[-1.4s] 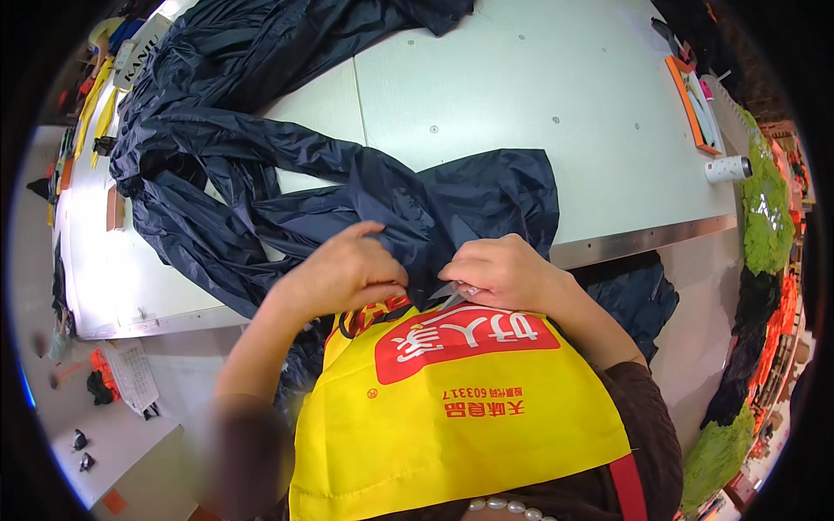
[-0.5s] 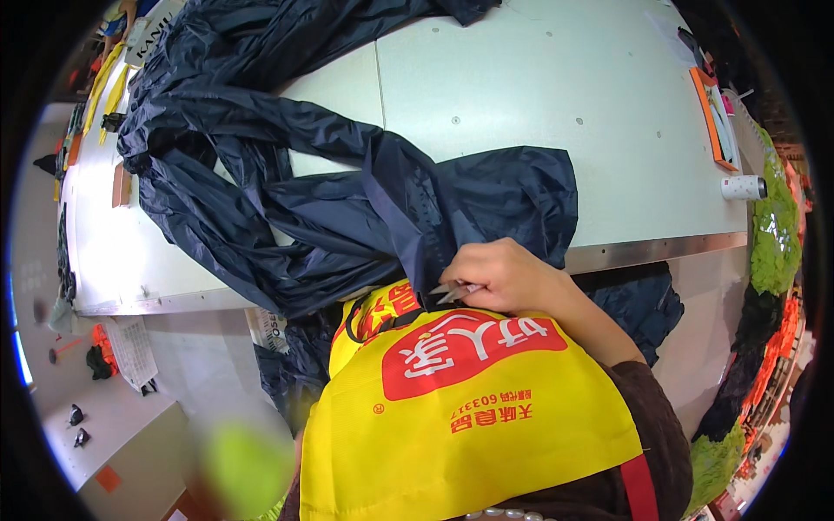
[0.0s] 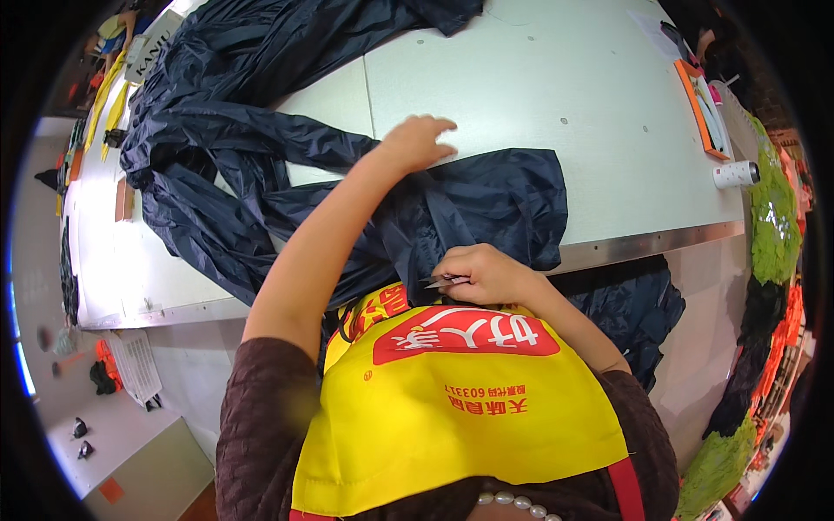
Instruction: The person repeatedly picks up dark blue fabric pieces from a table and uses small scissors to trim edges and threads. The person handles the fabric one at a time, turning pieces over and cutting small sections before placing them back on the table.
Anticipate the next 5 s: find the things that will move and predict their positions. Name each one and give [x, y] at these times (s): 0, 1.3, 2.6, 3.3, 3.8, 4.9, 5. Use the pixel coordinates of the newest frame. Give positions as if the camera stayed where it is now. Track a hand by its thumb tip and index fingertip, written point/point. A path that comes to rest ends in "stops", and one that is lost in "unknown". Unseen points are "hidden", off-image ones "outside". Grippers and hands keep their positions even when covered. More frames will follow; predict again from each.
small thread scissors: [450, 281] [476, 185] [509, 227] [519, 233] [480, 233] [501, 268] [502, 260]
dark blue fabric trousers: [358, 154] [358, 149] [356, 165] [359, 167] [358, 170] [326, 145] [341, 174]
left hand: [452, 150]/[451, 129] [409, 217]/[404, 206] [439, 223]/[452, 226] [442, 216]/[454, 227] [448, 207]/[455, 224] [409, 146]/[411, 135] [362, 137]/[350, 125]
right hand: [450, 290]/[442, 282] [450, 220]/[452, 193] [473, 231]/[477, 211] [503, 251]/[508, 225] [488, 245]/[492, 218] [488, 296]/[500, 283] [496, 282]/[509, 276]

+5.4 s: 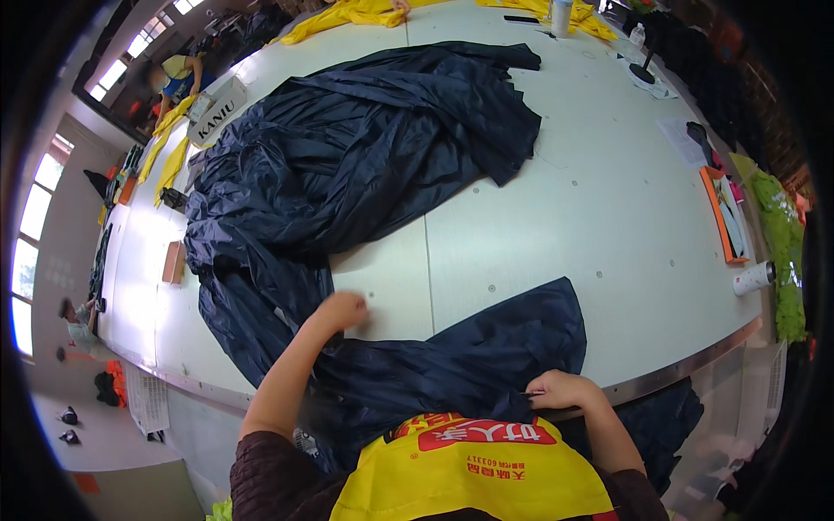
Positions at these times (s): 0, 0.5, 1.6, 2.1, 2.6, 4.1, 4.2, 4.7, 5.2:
small thread scissors: [534, 395] [564, 279] [608, 242] [600, 286] [574, 339] [514, 321] [498, 351] [512, 353] [573, 283]
dark blue fabric trousers: [404, 195] [424, 207] [493, 289] [499, 314] [461, 337] [440, 375] [423, 386] [445, 369] hidden
dark blue fabric trousers: hidden hidden [463, 199] [463, 199] [463, 199] [463, 199] [463, 199] [463, 199] [465, 333]
left hand: [365, 310]/[359, 310] [415, 257]/[418, 256] [495, 267]/[495, 273] [491, 286]/[487, 272] [523, 365]/[533, 344] [424, 356]/[411, 362] [402, 371]/[394, 374] [465, 181]/[435, 155] [377, 353]/[384, 345]
right hand: [529, 405]/[531, 402] [556, 288]/[549, 297] [586, 249]/[586, 241] [581, 301]/[581, 308] [553, 353]/[552, 344] [514, 330]/[515, 326] [505, 355]/[508, 354] [506, 354]/[513, 349] [562, 283]/[559, 286]

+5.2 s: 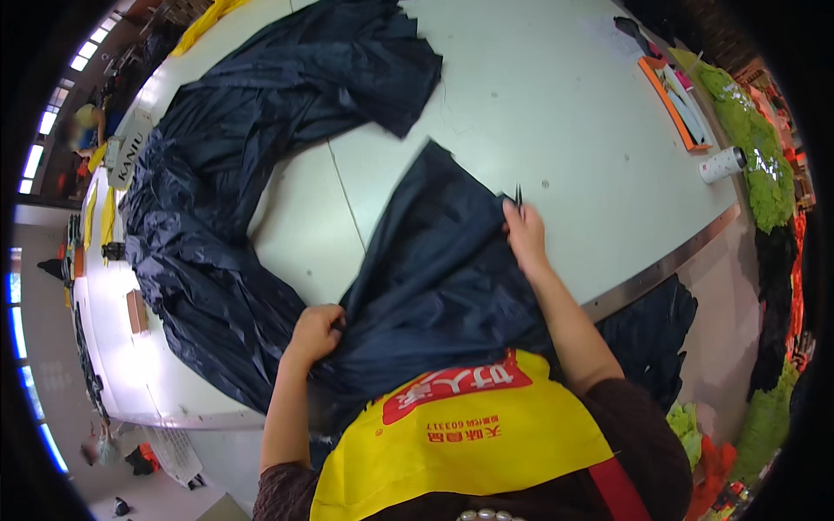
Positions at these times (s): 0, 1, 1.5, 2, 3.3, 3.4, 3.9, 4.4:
small thread scissors: [519, 202] [547, 150] [534, 214] [578, 243] [577, 252] [591, 256] [550, 227] [531, 245]
dark blue fabric trousers: [410, 287] [443, 250] [402, 291] [383, 322] [383, 288] [381, 283] [395, 300] [360, 312]
left hand: [334, 332]/[338, 321] [402, 234]/[410, 227] [500, 285]/[475, 247] [437, 282]/[454, 279] [306, 250]/[317, 234] [302, 246]/[316, 232] [349, 239]/[351, 227] [306, 310]/[287, 317]
right hand: [506, 205]/[504, 209] [532, 154]/[532, 163] [505, 216]/[498, 222] [560, 251]/[562, 265] [566, 273]/[563, 263] [570, 271]/[566, 264] [543, 242]/[548, 228] [443, 259]/[438, 260]

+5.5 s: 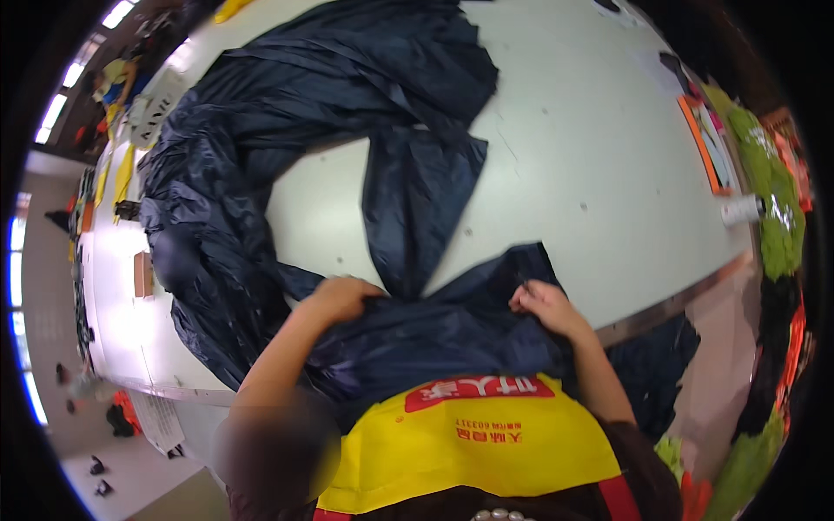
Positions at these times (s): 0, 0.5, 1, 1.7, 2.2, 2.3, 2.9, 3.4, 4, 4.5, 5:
small thread scissors: [526, 292] [568, 262] [610, 229] [596, 252] [543, 287] [531, 294] [608, 268] [578, 316] [573, 240] [601, 295] [600, 319]
dark blue fabric trousers: [410, 345] [441, 340] [453, 350] hidden hidden hidden hidden hidden hidden hidden hidden
dark blue fabric trousers: [410, 202] [410, 202] [494, 230] [447, 261] [407, 271] [418, 277] [445, 289] [436, 288] [449, 248] [488, 264] [470, 280]
left hand: [360, 298]/[384, 290] [402, 213]/[371, 182] [472, 241]/[482, 222] [524, 264]/[516, 248] [469, 244]/[485, 235] [488, 253]/[499, 240] [501, 324]/[516, 310] [537, 339]/[537, 337] [563, 371]/[570, 333] [535, 297]/[541, 299] [525, 301]/[540, 301]
right hand: [517, 301]/[513, 304] [524, 328]/[514, 323] [615, 214]/[596, 217] [571, 251]/[568, 261] [556, 322]/[570, 309] [541, 298]/[546, 281] [581, 276]/[590, 262] [556, 318]/[560, 312] [563, 240]/[552, 247] [587, 302]/[580, 291] [567, 317]/[577, 285]

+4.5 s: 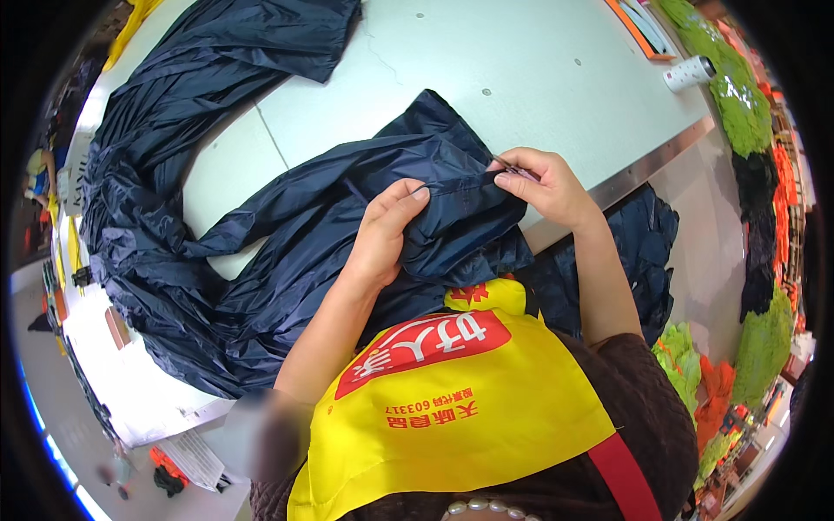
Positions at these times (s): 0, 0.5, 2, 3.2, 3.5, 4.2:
small thread scissors: [516, 171] [505, 194] [472, 192] [457, 192] [475, 194] [460, 113]
dark blue fabric trousers: [352, 176] [319, 198] [330, 205] [348, 193] [361, 246] [344, 235]
dark blue fabric trousers: hidden hidden hidden [238, 74] [238, 74] [253, 100]
left hand: [428, 194]/[439, 195] [408, 202]/[432, 197] unknown
right hand: [500, 183]/[489, 174] [460, 203]/[459, 161] [478, 213]/[486, 184] [464, 193]/[467, 187] [467, 202]/[475, 199] [448, 109]/[437, 120]

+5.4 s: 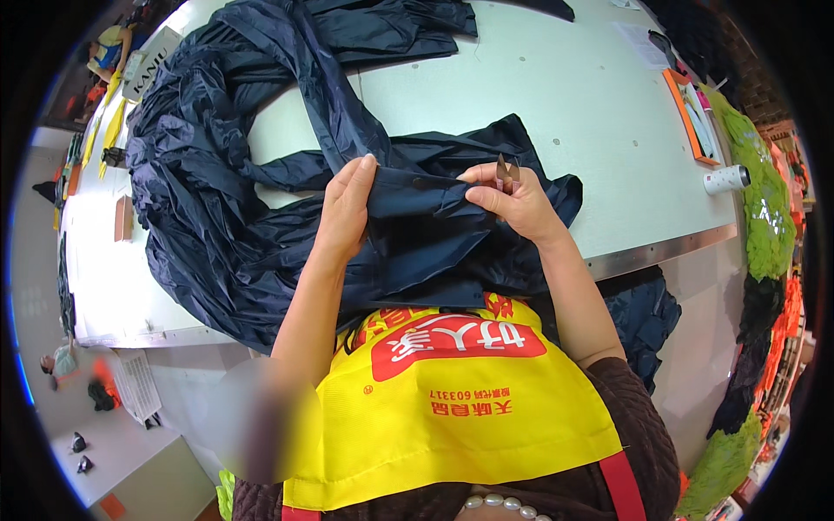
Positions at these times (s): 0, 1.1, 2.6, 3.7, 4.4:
small thread scissors: [507, 176] [578, 192] [439, 186] [458, 165] [469, 152]
dark blue fabric trousers: [371, 163] [356, 164] [366, 145] [374, 160] [370, 142]
left hand: [368, 157]/[386, 172] [423, 225]/[427, 193] [409, 175]/[421, 173] [220, 397]/[224, 407] [426, 203]/[418, 189]
right hand: [469, 196]/[469, 190] [519, 210]/[528, 206] [440, 195]/[453, 191] [437, 178]/[456, 186] [445, 166]/[466, 183]

